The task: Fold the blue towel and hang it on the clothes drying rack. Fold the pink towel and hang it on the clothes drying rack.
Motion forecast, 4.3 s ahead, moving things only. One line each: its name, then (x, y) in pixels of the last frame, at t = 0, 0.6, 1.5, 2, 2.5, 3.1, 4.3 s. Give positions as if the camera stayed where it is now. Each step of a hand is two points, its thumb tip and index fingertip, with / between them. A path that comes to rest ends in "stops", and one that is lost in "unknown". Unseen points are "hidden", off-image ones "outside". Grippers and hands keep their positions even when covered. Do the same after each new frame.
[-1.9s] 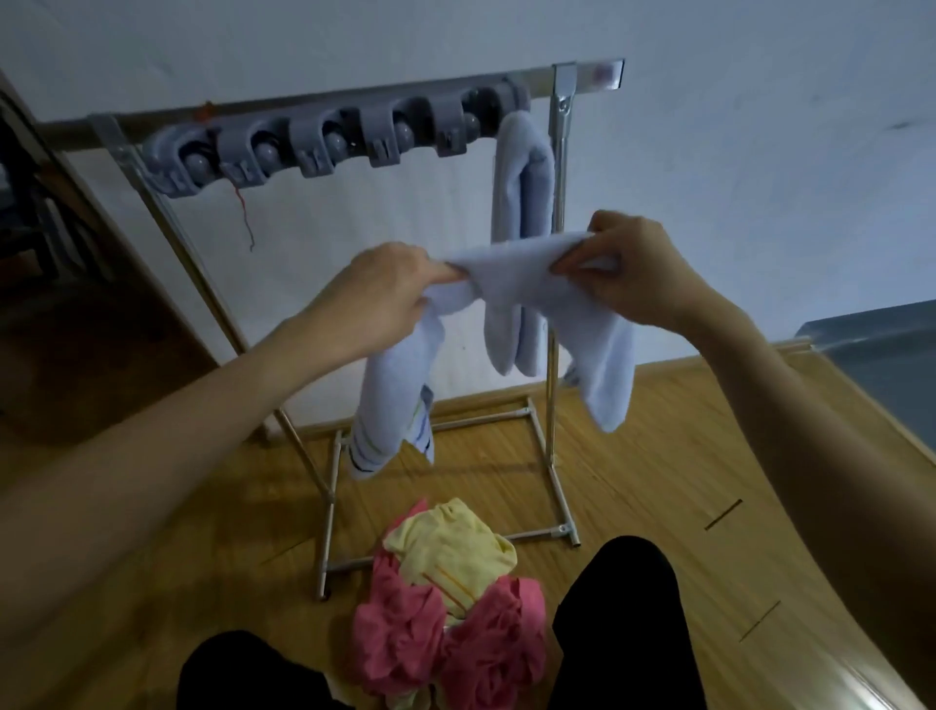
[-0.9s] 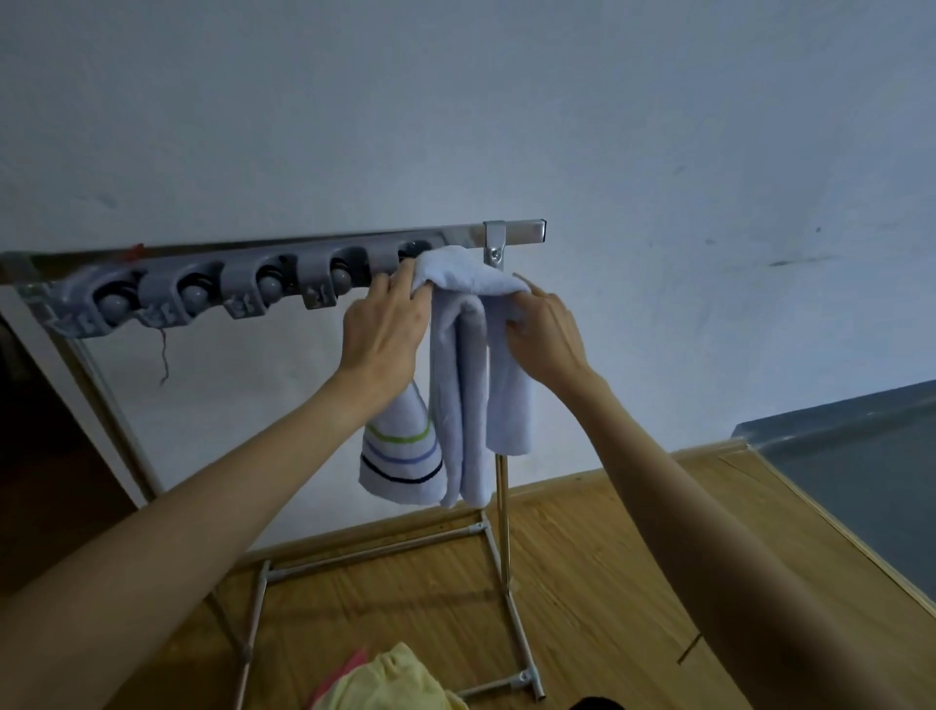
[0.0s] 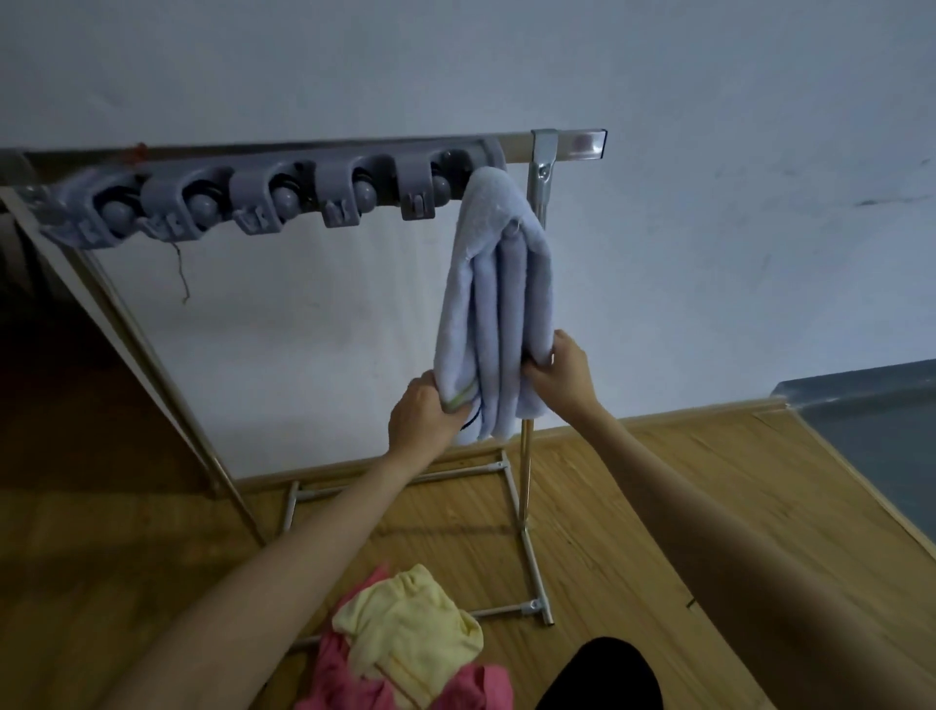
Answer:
light blue striped towel: (462, 278) (461, 307) (408, 346) stops
pink towel: (477, 689) (477, 689) (477, 689) outside outside outside (378, 604)
left hand: (482, 394)/(449, 387) (454, 435)/(467, 407) outside/(345, 702) outside outside (403, 704)/(406, 709) (349, 527)/(347, 552)
right hand: (529, 358)/(535, 364) (526, 416)/(520, 422) outside/(451, 661) outside/(419, 700) outside outside outside/(389, 623)

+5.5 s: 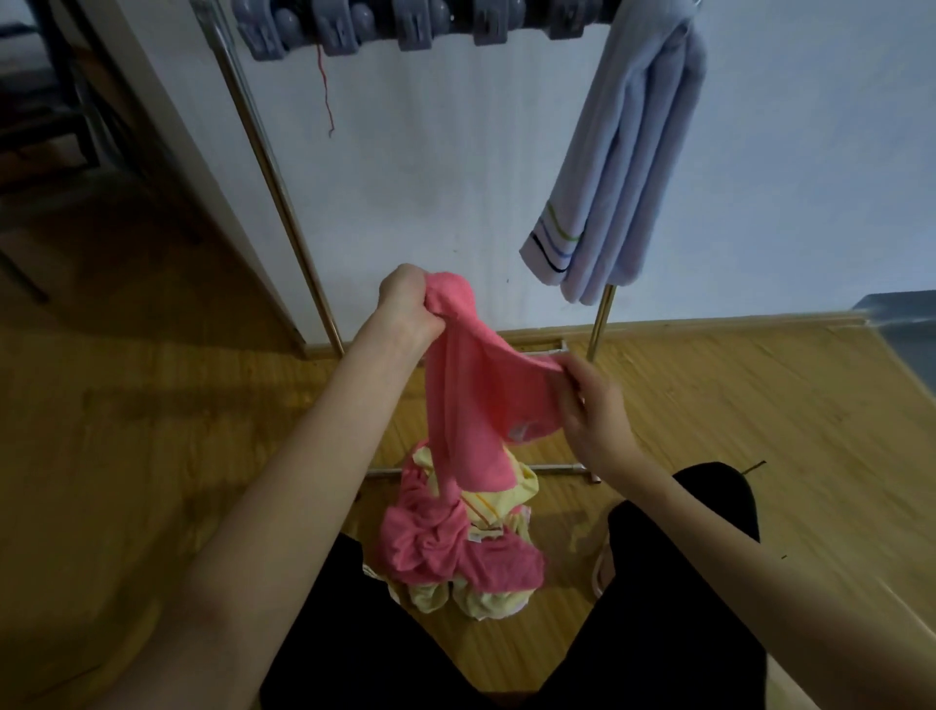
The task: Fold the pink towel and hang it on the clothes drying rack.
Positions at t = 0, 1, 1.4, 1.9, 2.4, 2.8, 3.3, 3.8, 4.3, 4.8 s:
pink towel: (480, 388) (495, 386) (495, 404) (505, 409) (500, 405) (487, 388) (472, 408) (464, 394) (475, 388) (472, 348)
left hand: (427, 292)/(435, 282) (482, 375)/(481, 372) (446, 367)/(452, 365) (435, 397)/(470, 383) (454, 321)/(455, 319) (442, 301)/(425, 314) (459, 306)/(439, 322) (416, 319)/(405, 326) (403, 351)/(392, 344) (410, 225)/(390, 221)
right hand: (550, 366)/(534, 368) (534, 256)/(514, 248) (582, 283)/(565, 262) (581, 309)/(565, 289) (558, 359)/(545, 350) (523, 373)/(515, 359) (450, 387)/(473, 387) (518, 345)/(513, 336) (532, 293)/(526, 287) (557, 248)/(552, 241)

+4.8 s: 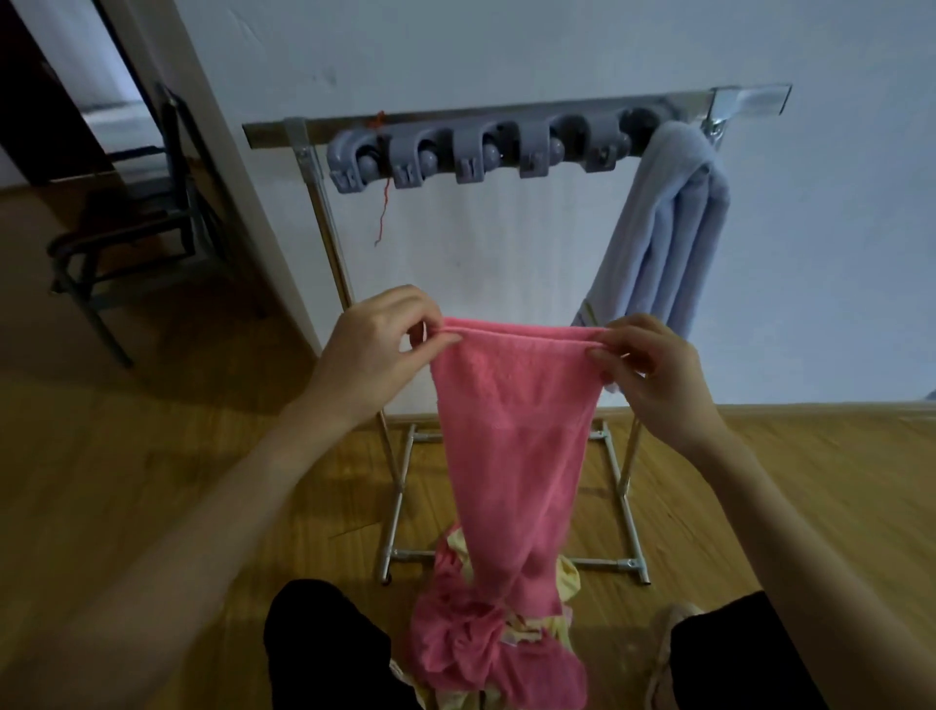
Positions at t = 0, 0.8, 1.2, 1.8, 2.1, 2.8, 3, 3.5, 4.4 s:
pink towel: (512, 454) (513, 448) (526, 463) (517, 479) (523, 479) (503, 477) (498, 475) (488, 486) (519, 464)
left hand: (459, 335)/(441, 330) (445, 331)/(426, 331) (468, 389)/(460, 366) (455, 429)/(508, 421) (492, 412)/(501, 407) (523, 357)/(518, 347) (528, 345)/(512, 344) (513, 336)/(496, 337) (497, 327)/(479, 325)
right hand: (593, 352)/(588, 346) (593, 316)/(591, 290) (582, 307)/(583, 312) (538, 327)/(536, 329) (539, 325)/(540, 325) (529, 333)/(535, 331) (525, 326)/(529, 330) (511, 351)/(502, 325) (567, 329)/(559, 316)

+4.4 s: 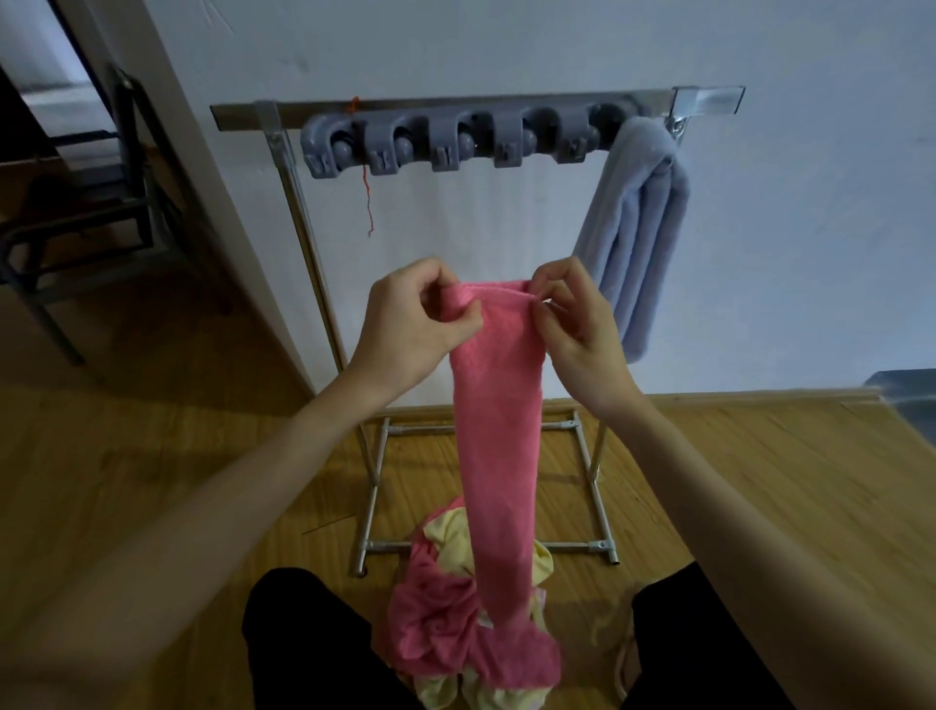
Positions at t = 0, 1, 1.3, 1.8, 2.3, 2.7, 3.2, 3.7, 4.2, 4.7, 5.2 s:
pink towel: (497, 439) (471, 422) (527, 446) (475, 470) (474, 474) (527, 445) (527, 353) (546, 155) (581, 118) (573, 164) (562, 267)
left hand: (476, 308)/(458, 307) (460, 523)/(457, 506) (473, 498)/(476, 491) (522, 435)/(529, 445) (524, 430)/(537, 441) (491, 438)/(521, 403) (481, 360)/(504, 343) (473, 187)/(508, 131) (514, 129)/(546, 84) (526, 171)/(563, 134) (546, 241)/(580, 196)
right hand: (542, 310)/(534, 296) (502, 312)/(489, 309) (652, 363)/(642, 369) (584, 551)/(605, 536) (533, 485)/(527, 469) (594, 421)/(592, 411) (590, 367)/(556, 367) (609, 199)/(578, 178) (590, 177)/(592, 141) (581, 219)/(587, 165) (582, 248)/(599, 201)

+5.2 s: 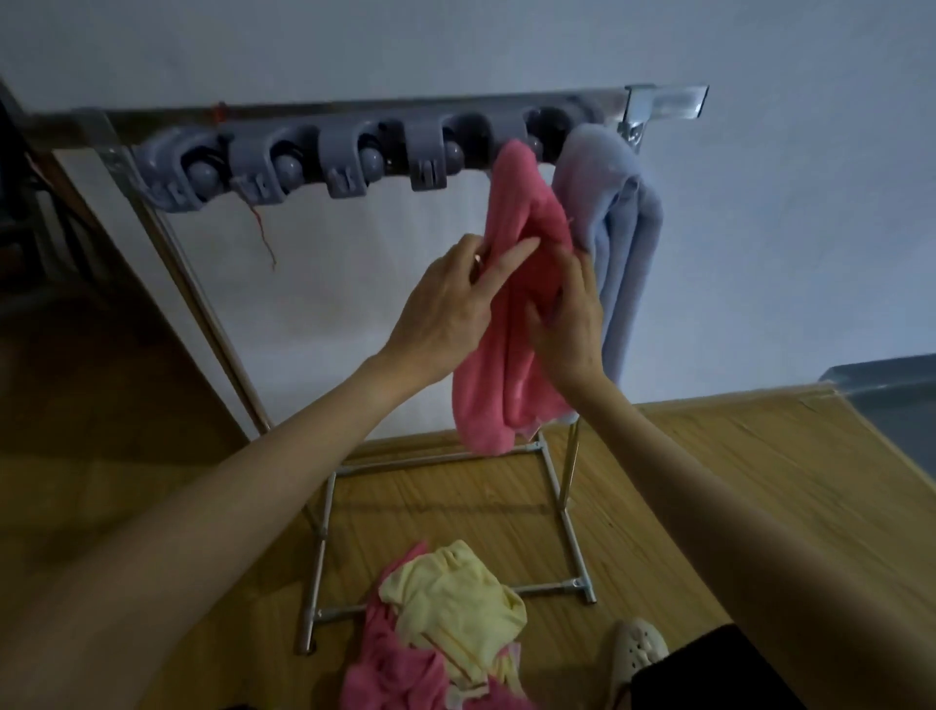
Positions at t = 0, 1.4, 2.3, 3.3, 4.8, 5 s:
pink towel: (512, 300) (465, 387) (487, 410) (507, 332) stops
pink towel: (392, 666) (392, 666) (392, 666) (384, 665) (391, 702) outside
left hand: (486, 290)/(523, 234) (431, 377)/(421, 377) (482, 416)/(475, 412) (367, 671)/(368, 650) (367, 572)/(362, 594) (345, 551)/(346, 575)
right hand: (532, 293)/(547, 237) (496, 381)/(502, 388) (509, 400)/(517, 411) (449, 665)/(442, 634) (472, 604)/(486, 633) (480, 635)/(501, 665)

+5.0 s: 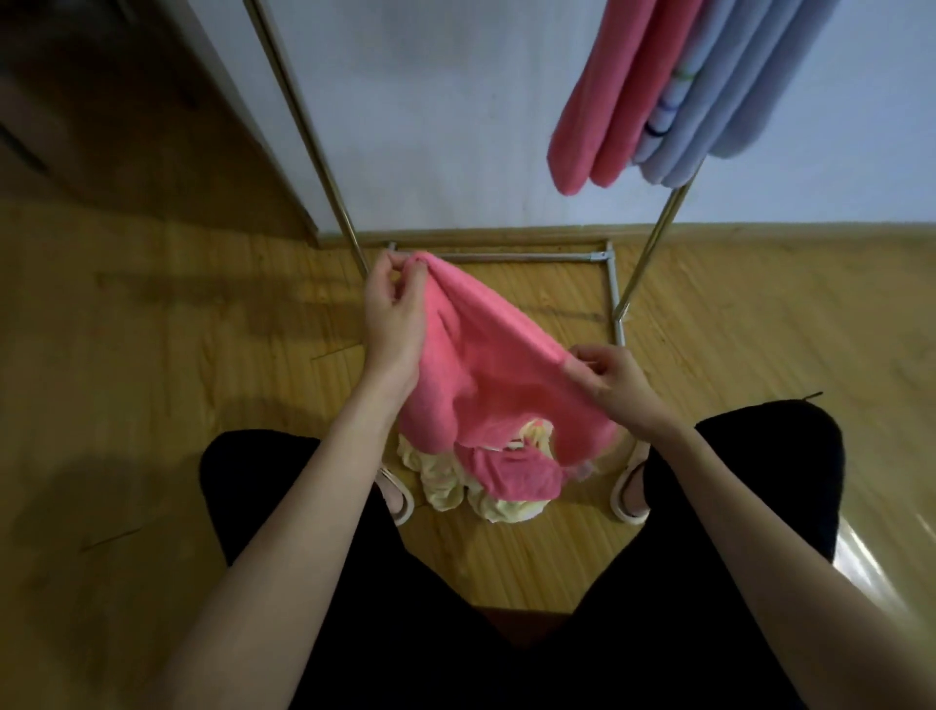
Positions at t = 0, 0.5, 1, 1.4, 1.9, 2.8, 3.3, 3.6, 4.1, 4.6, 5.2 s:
pink towel: (490, 366) (524, 365) (671, 352) hidden (555, 338) hidden hidden hidden hidden hidden hidden
left hand: (416, 259)/(417, 278) (398, 173)/(403, 194) (476, 188)/(462, 198) (560, 350)/(570, 256) (456, 296)/(476, 297) (361, 142)/(396, 146) (346, 81)/(378, 90) (342, 83)/(370, 98) (355, 83)/(381, 97) (323, 75)/(350, 88) (353, 124)/(332, 148)
right hand: (545, 357)/(560, 387) (606, 445)/(636, 459) (686, 172)/(677, 170) (705, 34)/(661, 22) (662, 131)/(635, 118) (566, 272)/(567, 245) (537, 244)/(537, 242) (559, 243)/(546, 207) (451, 311)/(454, 295) (500, 268)/(495, 273) (610, 160)/(602, 143)

